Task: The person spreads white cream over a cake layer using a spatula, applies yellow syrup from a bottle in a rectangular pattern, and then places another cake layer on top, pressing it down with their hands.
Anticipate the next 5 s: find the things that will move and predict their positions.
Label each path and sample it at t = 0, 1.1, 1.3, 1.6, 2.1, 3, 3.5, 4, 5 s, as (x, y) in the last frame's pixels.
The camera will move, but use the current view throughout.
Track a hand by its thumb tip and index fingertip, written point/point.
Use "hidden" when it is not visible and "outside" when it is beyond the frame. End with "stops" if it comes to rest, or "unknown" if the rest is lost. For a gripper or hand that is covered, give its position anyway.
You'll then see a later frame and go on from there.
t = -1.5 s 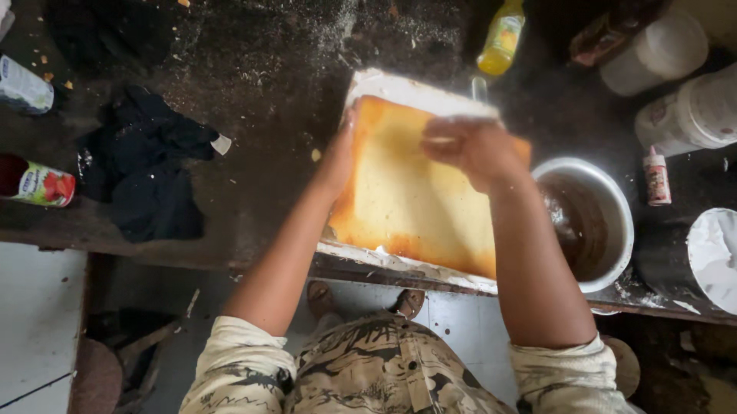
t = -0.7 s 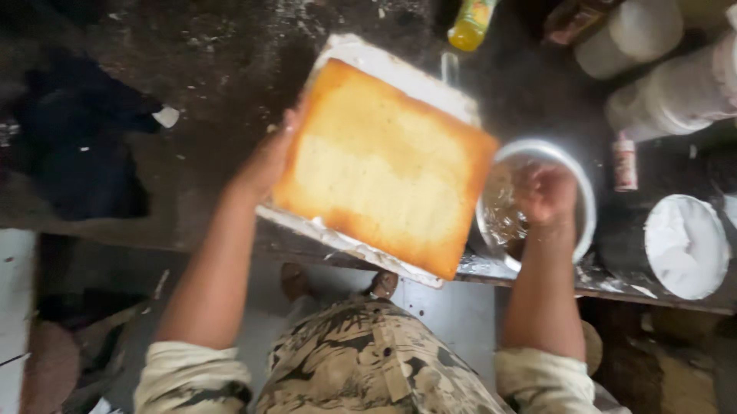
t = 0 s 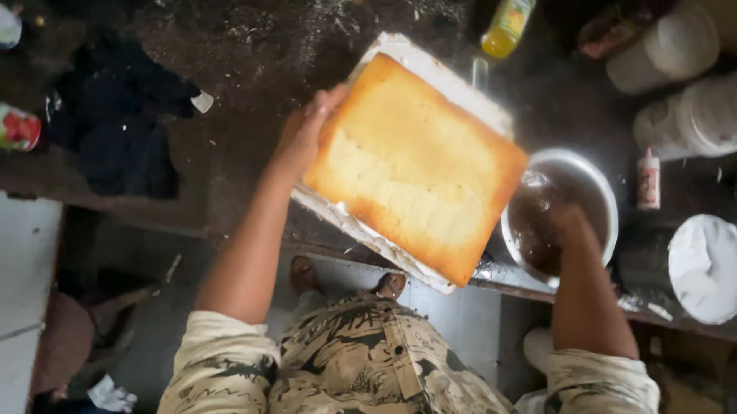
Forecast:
golden rectangular sponge cake layer: (410, 168) (398, 174) (387, 169) (382, 169) (391, 159) (364, 142) (357, 142) (343, 143) (390, 164)
white cream-covered cake base on board: (402, 163) (386, 169) (375, 164) (370, 166) (380, 154) (359, 146) (352, 146) (339, 147) (385, 159)
left hand: (314, 102)/(334, 93) (283, 151)/(285, 122) (285, 177)/(263, 146) (282, 167)/(268, 135) (298, 156)/(277, 125) (259, 137)/(250, 117) (292, 177)/(269, 154) (295, 179)/(263, 168) (453, 207)/(460, 153)
right hand: (561, 203)/(555, 209) (521, 211)/(517, 216) (498, 208)/(490, 213) (508, 174)/(502, 181) (545, 136)/(532, 139) (353, 113)/(334, 121) (501, 185)/(498, 193) (417, 155)/(405, 166) (533, 157)/(533, 167)

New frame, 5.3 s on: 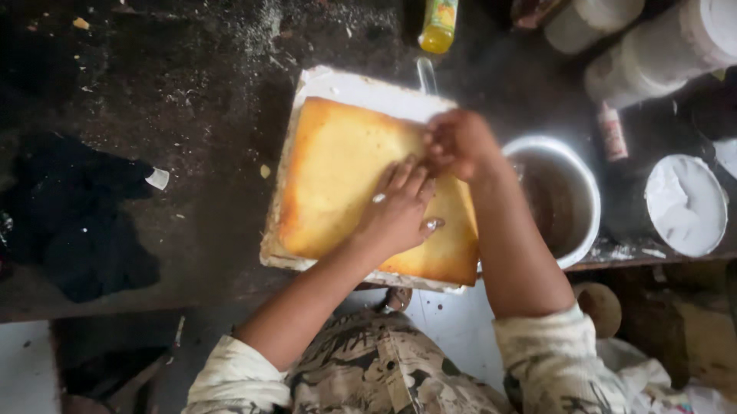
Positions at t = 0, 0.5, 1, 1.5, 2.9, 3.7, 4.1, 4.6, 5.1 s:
golden rectangular sponge cake layer: (378, 190) (372, 193) (356, 198) (377, 199) (360, 187) (339, 187) (343, 182) (355, 185) (325, 191)
white cream-covered cake base on board: (371, 179) (364, 184) (350, 187) (371, 188) (351, 178) (334, 179) (335, 176) (344, 178) (319, 186)
left hand: (439, 223)/(430, 179) (419, 180)/(407, 138) (429, 198)/(425, 153) (435, 204)/(414, 160) (451, 234)/(419, 162) (424, 247)/(427, 186) (419, 247)/(413, 187) (424, 245)/(398, 181) (419, 247)/(431, 207)
right hand: (447, 119)/(448, 131) (507, 173)/(504, 179) (494, 129)/(496, 142) (428, 103)/(430, 115) (455, 172)/(456, 185) (484, 188)/(484, 191) (444, 176)/(445, 189) (446, 192)/(443, 206) (475, 200)/(474, 206)

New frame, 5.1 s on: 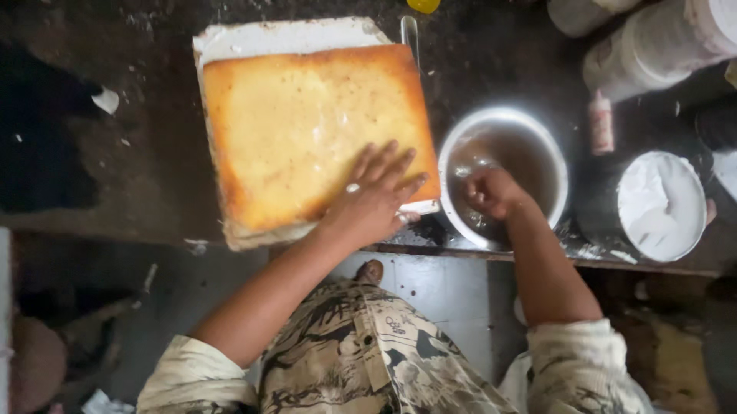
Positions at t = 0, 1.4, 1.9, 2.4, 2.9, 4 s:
golden rectangular sponge cake layer: (319, 136) (337, 130) (352, 127) (361, 132) (368, 140) (373, 146)
white cream-covered cake base on board: (313, 130) (334, 124) (345, 121) (350, 129) (357, 134) (363, 138)
left hand: (406, 210)/(425, 172) (413, 194)/(405, 154) (393, 171)/(384, 128) (376, 171)/(357, 117) (368, 35)/(361, 26) (356, 54)/(370, 35)
right hand: (471, 184)/(469, 190) (469, 186)/(469, 189) (431, 47)/(430, 63) (493, 76)/(485, 87) (499, 143)/(501, 150) (509, 166)/(507, 173)

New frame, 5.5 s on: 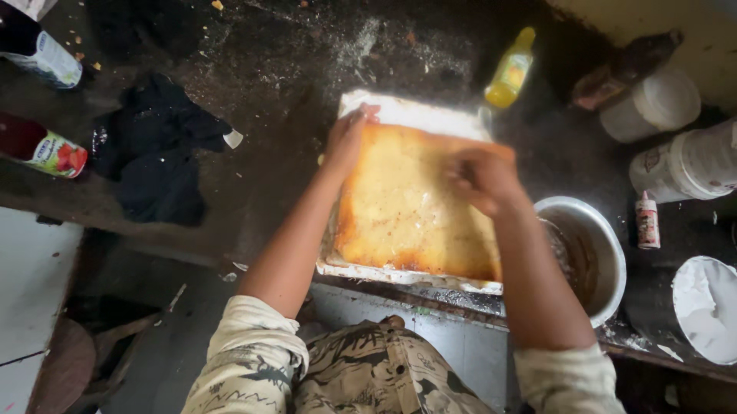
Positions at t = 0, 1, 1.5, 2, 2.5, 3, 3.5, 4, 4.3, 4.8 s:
golden rectangular sponge cake layer: (420, 201) (418, 203) (413, 202) (413, 201) (405, 196) (419, 202) (414, 196) (398, 187) (406, 189) (406, 191)
white cream-covered cake base on board: (412, 192) (413, 195) (411, 193) (410, 194) (400, 191) (412, 196) (408, 190) (395, 184) (403, 183) (402, 182)
left hand: (362, 110)/(375, 110) (416, 215)/(409, 169) (425, 241)/(423, 195) (494, 218)/(492, 181) (502, 221)/(497, 184) (495, 252)/(488, 218) (461, 238)/(462, 199) (455, 295)/(461, 257) (447, 306)/(460, 256) (437, 297)/(439, 249)
right hand: (465, 157)/(464, 166) (524, 264)/(521, 267) (508, 170)/(510, 175) (565, 170)/(558, 180) (548, 229)/(540, 232) (518, 166)/(516, 178) (552, 218)/(550, 213) (525, 238)/(523, 240) (495, 210)/(498, 222) (468, 236)/(468, 251)

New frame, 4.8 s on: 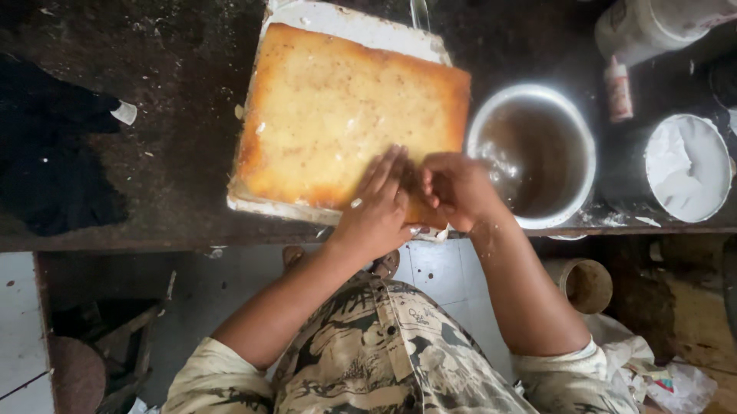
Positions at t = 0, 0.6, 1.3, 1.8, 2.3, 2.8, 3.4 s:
golden rectangular sponge cake layer: (351, 127) (344, 127) (351, 133) (357, 132) (352, 131) (333, 131) (337, 130)
white cream-covered cake base on board: (344, 117) (336, 118) (339, 127) (343, 128) (338, 129) (329, 124) (341, 125)
round metal pot of syrup: (531, 155) (531, 155) (531, 155) (531, 155) (531, 155) (531, 155) (543, 131)
left hand: (410, 234)/(402, 183) (406, 211)/(405, 163) (357, 219)/(349, 161) (337, 206)/(305, 149) (335, 173)/(319, 124) (353, 175)/(335, 125) (359, 172)/(341, 125)
right hand: (428, 162)/(430, 179) (493, 147)/(497, 146) (506, 139)/(504, 143) (391, 125)/(375, 104) (365, 143)/(360, 103) (459, 165)/(471, 144) (496, 185)/(500, 179)

